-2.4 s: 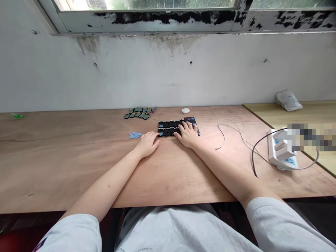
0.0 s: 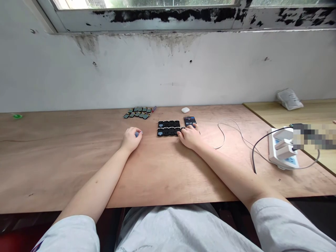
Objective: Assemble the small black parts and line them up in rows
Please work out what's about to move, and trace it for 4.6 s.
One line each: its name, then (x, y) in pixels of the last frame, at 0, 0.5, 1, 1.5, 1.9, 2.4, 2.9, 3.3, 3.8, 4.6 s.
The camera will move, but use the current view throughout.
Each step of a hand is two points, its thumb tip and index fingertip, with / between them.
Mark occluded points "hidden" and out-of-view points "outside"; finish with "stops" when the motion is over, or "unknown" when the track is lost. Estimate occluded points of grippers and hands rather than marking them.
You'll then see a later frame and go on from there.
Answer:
small black plastic case: hidden hidden (166, 146) (168, 147) (167, 146) (167, 146) (167, 146) (168, 146) (167, 145) (153, 123)
left hand: (140, 133)/(141, 134) (140, 133)/(141, 134) (157, 141)/(158, 142) (165, 144)/(166, 145) (164, 149)/(166, 147) (164, 149)/(167, 147) (163, 149)/(167, 147) (164, 149)/(167, 148) (163, 148)/(168, 146) (152, 126)/(153, 125)
right hand: (178, 132)/(181, 136) (176, 136)/(177, 140) (171, 149)/(167, 146) (170, 149)/(167, 146) (172, 148)/(168, 147) (171, 148)/(169, 147) (171, 148)/(169, 147) (172, 148)/(168, 147) (171, 148)/(168, 146) (174, 145)/(168, 143)

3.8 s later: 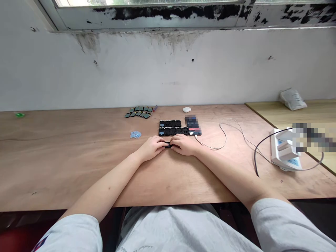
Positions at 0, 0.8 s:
small black plastic case: (169, 145) (155, 122)
left hand: (164, 147)/(169, 146) (153, 125)/(154, 125)

